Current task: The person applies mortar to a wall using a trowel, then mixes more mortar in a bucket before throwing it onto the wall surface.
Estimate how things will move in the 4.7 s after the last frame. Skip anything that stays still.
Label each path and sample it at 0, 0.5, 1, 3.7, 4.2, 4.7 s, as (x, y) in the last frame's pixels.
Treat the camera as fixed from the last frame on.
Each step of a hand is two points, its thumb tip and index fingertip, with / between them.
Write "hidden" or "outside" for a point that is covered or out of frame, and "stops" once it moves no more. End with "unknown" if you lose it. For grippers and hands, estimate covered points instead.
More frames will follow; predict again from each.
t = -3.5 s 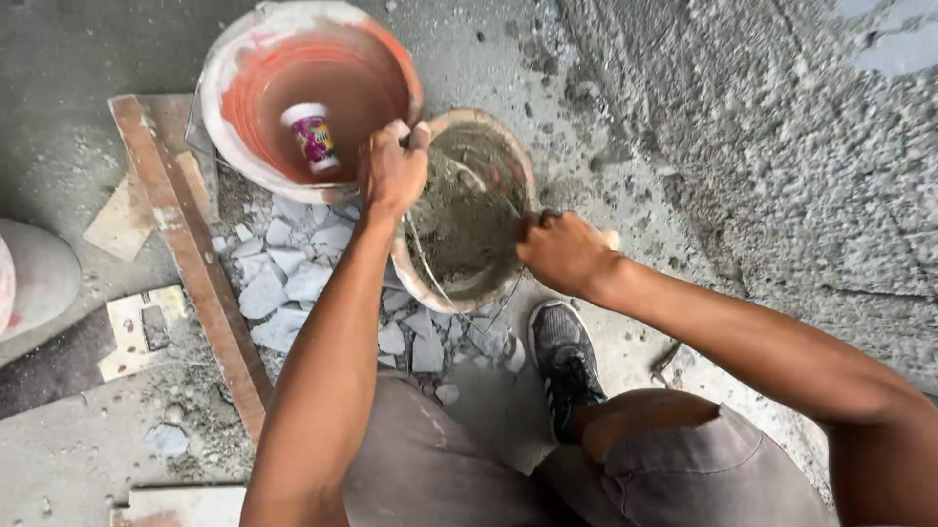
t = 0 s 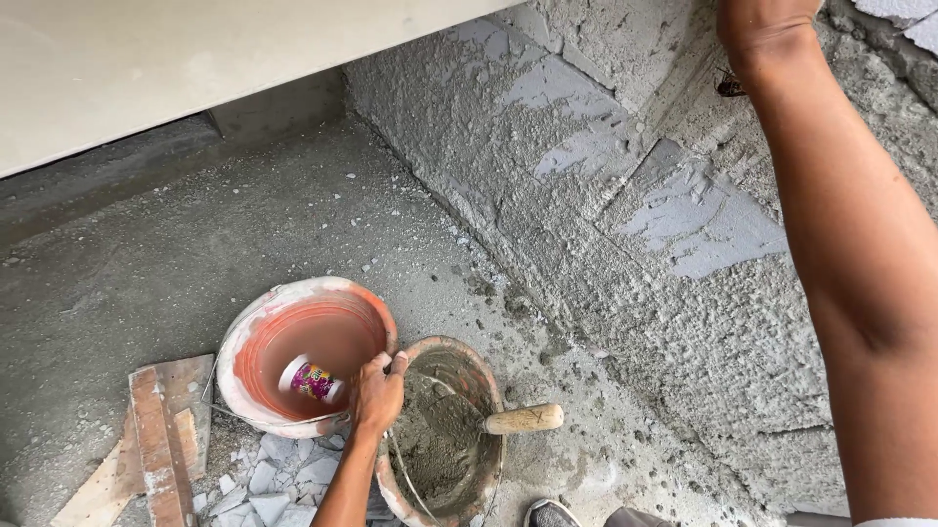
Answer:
small bucket of mortar: (440, 432) (436, 435) (438, 443) (423, 386) (413, 390) (418, 396)
left hand: (401, 353)/(386, 354) (395, 360)/(380, 361) (396, 365)/(384, 370) (370, 358)/(366, 341) stops

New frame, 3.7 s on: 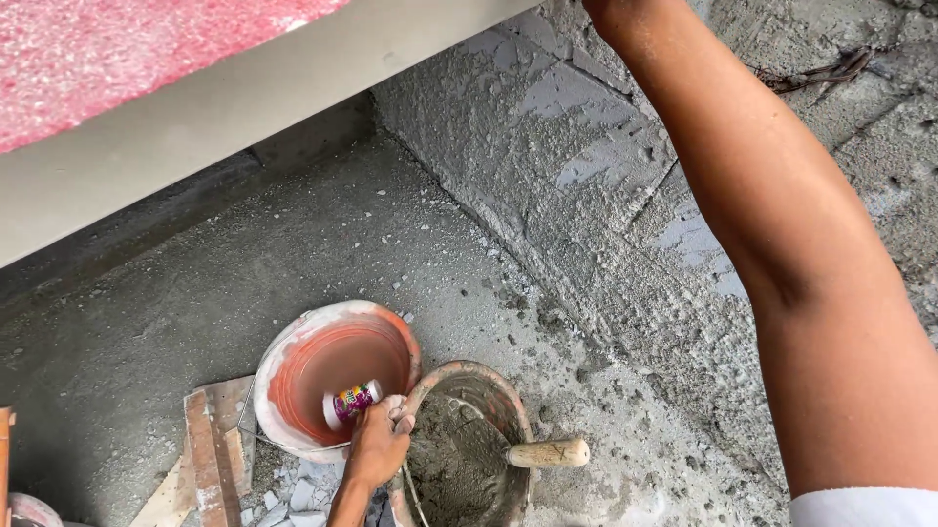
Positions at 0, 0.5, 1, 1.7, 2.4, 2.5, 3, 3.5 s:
steel trowel with wooden handle: (507, 455) (507, 455) (507, 455) (515, 487) (559, 355) (571, 264) hidden hidden
left hand: (406, 422)/(401, 404) (400, 421)/(396, 405) (403, 419)/(399, 403) (410, 411)/(406, 401) (418, 400)/(411, 390) stops

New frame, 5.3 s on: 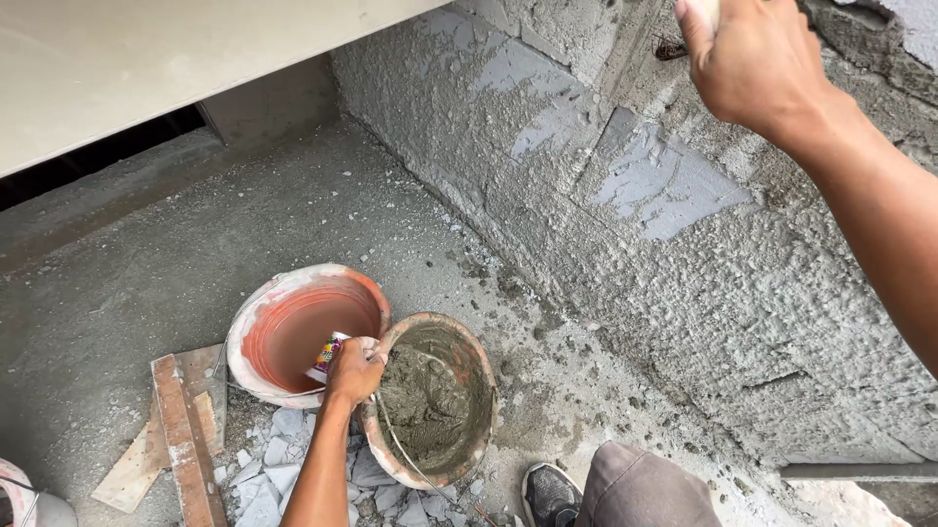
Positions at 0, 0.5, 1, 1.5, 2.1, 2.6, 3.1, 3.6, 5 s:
steel trowel with wooden handle: (701, 9) (701, 27) (533, 345) (484, 436) (498, 395) (539, 139) (602, 153) (612, 36) (476, 445)
small bucket of mortar: (427, 400) (425, 398) (438, 392) (441, 401) (426, 416) (424, 407) (429, 398) (427, 396) (445, 419)
left hand: (384, 356)/(380, 348) (381, 355)/(378, 348) (399, 354)/(393, 347) (405, 368)/(399, 363) (377, 381)/(375, 375) (376, 371)/(373, 365) (383, 363)/(379, 355) (380, 362)/(377, 352) (418, 386)/(414, 374)
right hand: (675, 12)/(699, 32) (720, 55)/(746, 81) (587, 368)/(593, 352) (519, 440)/(510, 416) (555, 393)/(552, 383) (609, 156)/(627, 178) (651, 210)/(644, 204) (593, 69)/(613, 59) (514, 445)/(518, 428)

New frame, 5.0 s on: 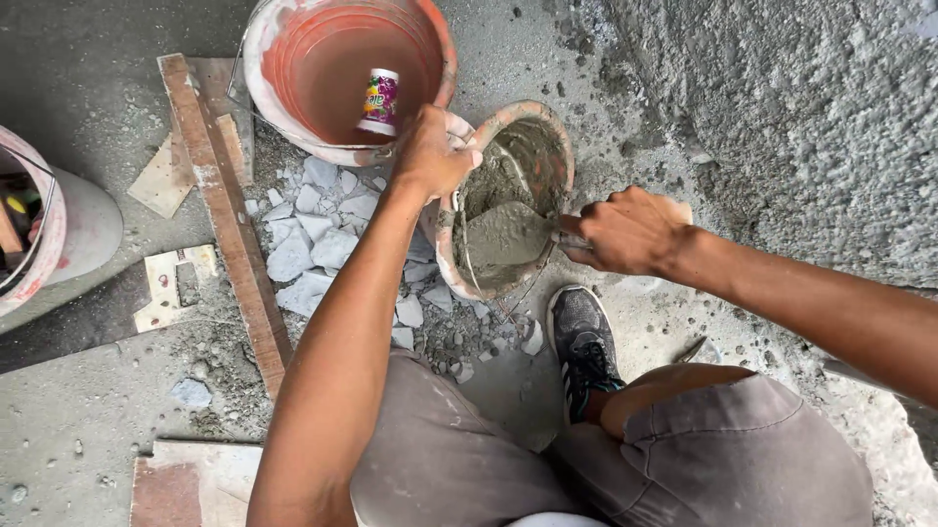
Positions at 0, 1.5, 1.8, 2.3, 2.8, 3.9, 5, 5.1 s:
steel trowel with wooden handle: (531, 234) outside outside hidden hidden (526, 204) hidden hidden
small bucket of mortar: (503, 202) (481, 176) (483, 180) (482, 171) (476, 176) (502, 196) (455, 168) (467, 164)
left hand: (475, 157)/(471, 139) (426, 123)/(422, 110) (428, 126)/(422, 113) (428, 118)/(426, 106) (423, 120)/(420, 109) (462, 152)/(452, 133) (404, 110)/(400, 101) (405, 105)/(399, 93)
right hand: (578, 244)/(582, 224) outside outside unknown

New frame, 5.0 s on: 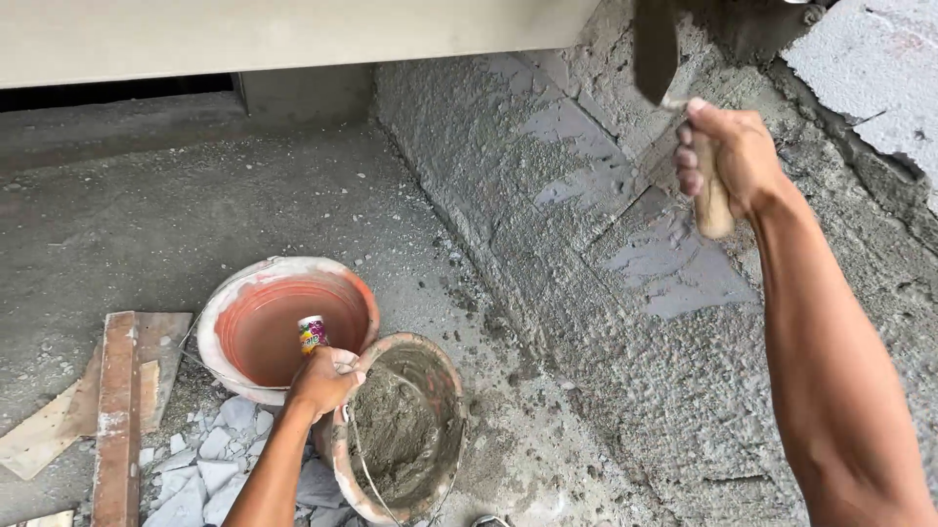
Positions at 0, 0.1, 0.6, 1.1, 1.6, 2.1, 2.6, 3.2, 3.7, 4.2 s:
steel trowel with wooden handle: (674, 100) (671, 117) (674, 144) (709, 187) (728, 164) (618, 128) (499, 361) (409, 445) (435, 427) (435, 427)
small bucket of mortar: (396, 429) (406, 426) (403, 419) (401, 433) (398, 428) (387, 434) (377, 419) (377, 416) stops
left hand: (364, 378)/(362, 371) (366, 374)/(363, 365) (368, 371)/(366, 361) (367, 381)/(366, 367) (366, 375)/(364, 362) (352, 379)/(352, 366) (339, 372)/(340, 360) (343, 363)/(342, 353) (353, 363)/(353, 352) (352, 362)/(350, 350)
right hand: (682, 134)/(676, 170) (682, 146)/(675, 185) (635, 194)/(651, 183) (699, 123)/(701, 127) (700, 193)/(708, 184) (615, 133)/(613, 142) (502, 413)/(501, 400) (439, 459)/(416, 444) (698, 208)/(698, 203) (698, 189)/(685, 189)

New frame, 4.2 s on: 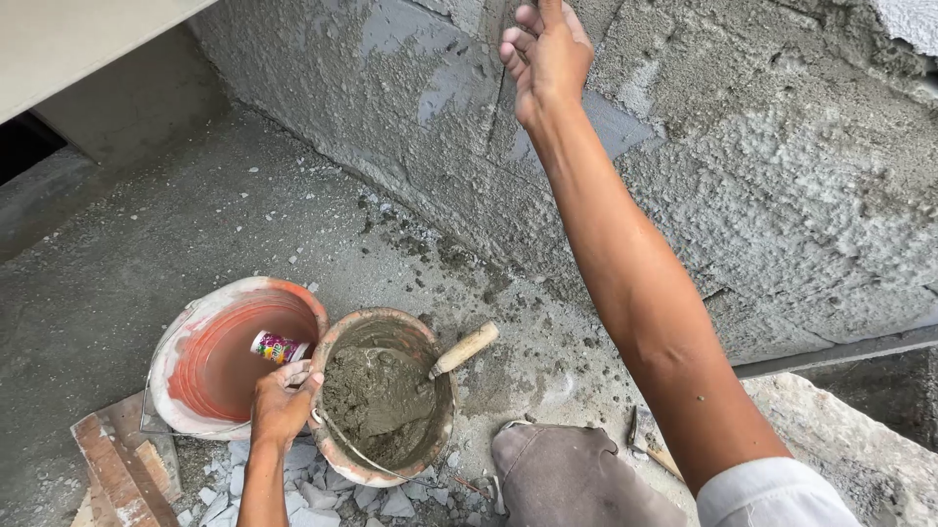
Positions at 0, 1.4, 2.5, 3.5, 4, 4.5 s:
steel trowel with wooden handle: (431, 375) (431, 375) (437, 273) (387, 197) (384, 222) (400, 311)
small bucket of mortar: (381, 397) (398, 394) (369, 402) (348, 409) (376, 424) (401, 436)
left hand: (319, 375)/(313, 363) (335, 379)/(324, 370) (301, 379)/(298, 366) (295, 378)/(296, 363) unknown
right hand: outside (546, 384)/(533, 385) (505, 267)/(508, 256) (446, 147)/(457, 141) (448, 177)/(438, 159) (457, 264)/(456, 254)

